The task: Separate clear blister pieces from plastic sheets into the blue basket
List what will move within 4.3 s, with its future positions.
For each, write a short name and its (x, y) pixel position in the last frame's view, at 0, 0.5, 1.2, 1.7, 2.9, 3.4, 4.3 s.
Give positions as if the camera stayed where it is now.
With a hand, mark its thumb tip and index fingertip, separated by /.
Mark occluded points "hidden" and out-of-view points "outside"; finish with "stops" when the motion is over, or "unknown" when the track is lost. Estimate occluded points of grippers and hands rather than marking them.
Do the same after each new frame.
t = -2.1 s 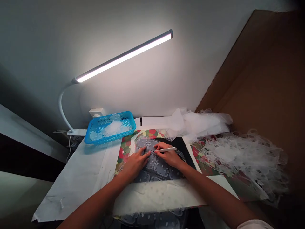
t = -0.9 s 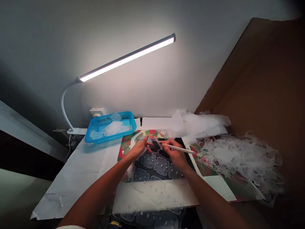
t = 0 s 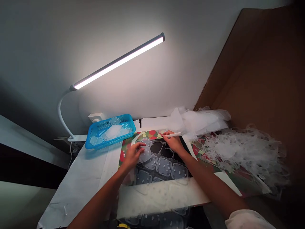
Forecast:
white craft knife: (172, 135) (150, 146) (161, 135) (159, 156) (193, 150) (195, 148) (196, 160)
clear plastic blister sheet: (157, 175) (152, 175) (156, 176) (154, 179) (154, 176) (156, 176) (162, 168)
clear blister piece: (146, 144) (139, 147) (144, 138) (138, 153) (114, 124) hidden hidden
left hand: (143, 148)/(144, 148) (132, 160)/(140, 150) (131, 162)/(139, 151) (143, 145)/(142, 157) (116, 117)/(114, 124) (146, 150)/(144, 148) (172, 181)/(177, 165)
right hand: (163, 136)/(165, 138) (142, 148)/(145, 151) (154, 135)/(155, 138) (146, 153)/(150, 157) (177, 150)/(180, 154) (180, 146)/(184, 150) (181, 158)/(184, 162)

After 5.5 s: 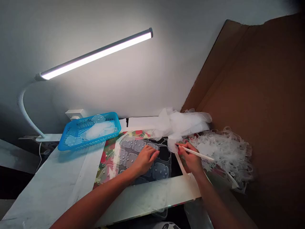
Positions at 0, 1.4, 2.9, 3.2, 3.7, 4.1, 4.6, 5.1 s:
white craft knife: (195, 153) (183, 154) (180, 162) (182, 166) (194, 165) (195, 166) (234, 151) (202, 167)
clear blister piece: (173, 144) (156, 154) (147, 165) (147, 165) (142, 161) (144, 163) (144, 164) (146, 166)
left hand: (159, 151)/(160, 154) (159, 149)/(154, 149) (150, 159)/(146, 158) (150, 156)/(146, 157) (148, 153)/(147, 151) (152, 157)/(149, 155) (152, 159)/(149, 156) (153, 161)/(149, 163)
right hand: (181, 146)/(183, 152) (168, 155)/(168, 158) (162, 157)/(162, 160) (162, 160)/(162, 164) (191, 151)/(189, 156) (194, 159)/(195, 149) (240, 146)/(238, 140) (202, 159)/(199, 153)

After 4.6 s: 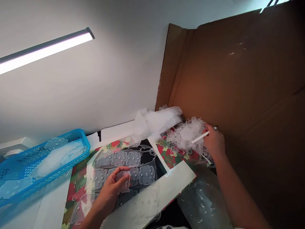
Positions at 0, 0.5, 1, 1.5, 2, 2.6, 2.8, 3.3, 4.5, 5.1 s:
white craft knife: (202, 136) (182, 159) (190, 167) (201, 191) (175, 205) (173, 211) (171, 211) (173, 212) (178, 211) (169, 178)
small red snips: hidden (177, 152) (182, 161) (181, 167) (150, 187) (147, 189) (145, 191) (146, 192) (148, 195) (159, 161)
clear blister piece: (123, 181) (125, 183) (125, 185) (138, 186) (139, 190) (138, 192) (137, 193) (138, 194) (138, 192) (134, 190)
left hand: (130, 173)/(128, 170) (130, 175)/(128, 178) (131, 175)/(129, 178) (143, 177)/(142, 179) (145, 183)/(143, 185) (145, 186)/(144, 189) (145, 187)/(144, 190) (146, 188)/(144, 191) (147, 189)/(147, 191) (141, 189)/(142, 186)
right hand: (204, 131)/(202, 126) (180, 151)/(177, 147) (185, 161)/(181, 157) (184, 172)/(178, 166) (155, 188)/(147, 175) (151, 193)/(144, 179) (150, 194)/(143, 179) (151, 195)/(144, 180) (155, 193)/(147, 182) (159, 165)/(157, 158)

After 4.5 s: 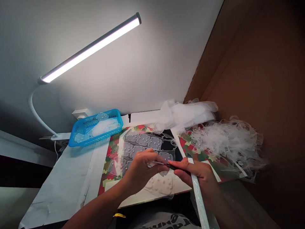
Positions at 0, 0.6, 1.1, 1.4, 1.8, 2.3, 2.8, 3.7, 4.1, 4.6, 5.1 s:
white craft knife: (197, 193) (189, 168) (190, 162) (180, 148) (165, 147) (163, 148) (159, 156) (170, 131) (172, 130) (170, 167) (163, 186)
clear plastic blister sheet: (148, 158) (148, 158) (148, 158) (146, 159) (145, 160) (145, 161) (145, 160) (148, 164) (150, 163) (145, 163) (145, 163)
small red snips: (172, 167) (182, 148) (184, 146) (184, 149) stops
clear blister piece: hidden hidden (155, 143) (155, 143) (155, 143) (155, 143) (155, 143) (155, 143) (150, 141) (146, 150) (146, 148)
left hand: (168, 167)/(167, 168) (161, 165)/(162, 164) (107, 117)/(103, 120) (152, 160)/(152, 147) (150, 167)/(153, 153) (149, 164)/(152, 151) (149, 164)/(152, 152) (154, 141)/(154, 141) (150, 140)/(146, 143) (139, 145)/(139, 147) (136, 146)/(137, 146)
right hand: (175, 171)/(169, 161) (181, 153)/(179, 147) (187, 146)/(185, 140) (165, 142)/(161, 142) (155, 149)/(156, 151) (153, 149)/(153, 151) (152, 149)/(150, 151) (158, 135)/(162, 138) (161, 132)/(165, 135) (153, 166)/(154, 169) (150, 191)/(139, 180)

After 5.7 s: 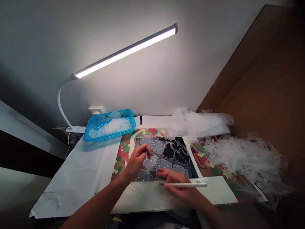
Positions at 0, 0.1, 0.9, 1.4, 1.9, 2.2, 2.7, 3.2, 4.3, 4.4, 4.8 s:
white craft knife: (185, 184) (184, 159) (166, 151) (188, 135) (175, 137) (170, 138) (163, 139) (153, 145) (171, 144) (162, 148) (158, 140)
clear plastic blister sheet: (161, 167) (160, 169) (157, 171) (161, 171) (160, 171) (160, 171) (154, 170) (152, 171) (154, 171) (152, 172) (155, 174)
clear blister piece: (158, 147) (158, 147) (158, 147) (167, 134) (155, 151) (156, 151) hidden hidden hidden hidden hidden
clear blister piece: (147, 142) (147, 142) (147, 142) (147, 142) (146, 142) (146, 143) (145, 143) (140, 141) (143, 137) (143, 141) (142, 157)
left hand: (149, 152)/(152, 155) (149, 155)/(153, 154) (150, 164)/(154, 154) (150, 164)/(153, 155) (156, 147)/(155, 148) (155, 147)/(154, 151) (136, 146)/(138, 146) (141, 154)/(142, 145) (142, 140)/(143, 147) unknown
right hand: (166, 183)/(164, 183) (168, 158)/(169, 162) (157, 152)/(157, 154) (175, 132)/(176, 136) (162, 140)/(165, 143) (159, 141)/(163, 144) (154, 140)/(155, 143) (144, 145)/(147, 148) (156, 140)/(158, 144) (149, 146)/(151, 150) (146, 146)/(151, 147)

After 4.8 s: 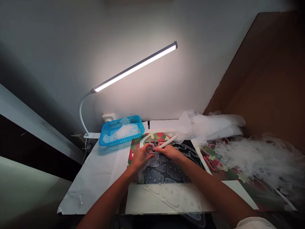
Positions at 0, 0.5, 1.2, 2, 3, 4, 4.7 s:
white craft knife: (167, 142) (187, 139) (209, 152) (206, 170) (229, 164) (208, 149) (190, 164)
clear plastic blister sheet: (166, 176) (170, 177) (172, 177) (169, 167) (170, 164) (171, 162) (167, 162)
clear blister piece: hidden (191, 175) (191, 175) (191, 175) (194, 155) (172, 160) hidden
left hand: (154, 155)/(153, 148) (153, 153)/(152, 151) (157, 147)/(158, 141) (181, 186)/(187, 171) (181, 157)/(184, 159) (171, 156)/(172, 158) (169, 173)/(175, 164)
right hand: (156, 148)/(161, 150) (173, 140)/(174, 143) (192, 151)/(193, 153) (191, 171)/(193, 174) (205, 155)/(209, 162) (197, 148)/(200, 152) (179, 162)/(181, 166)

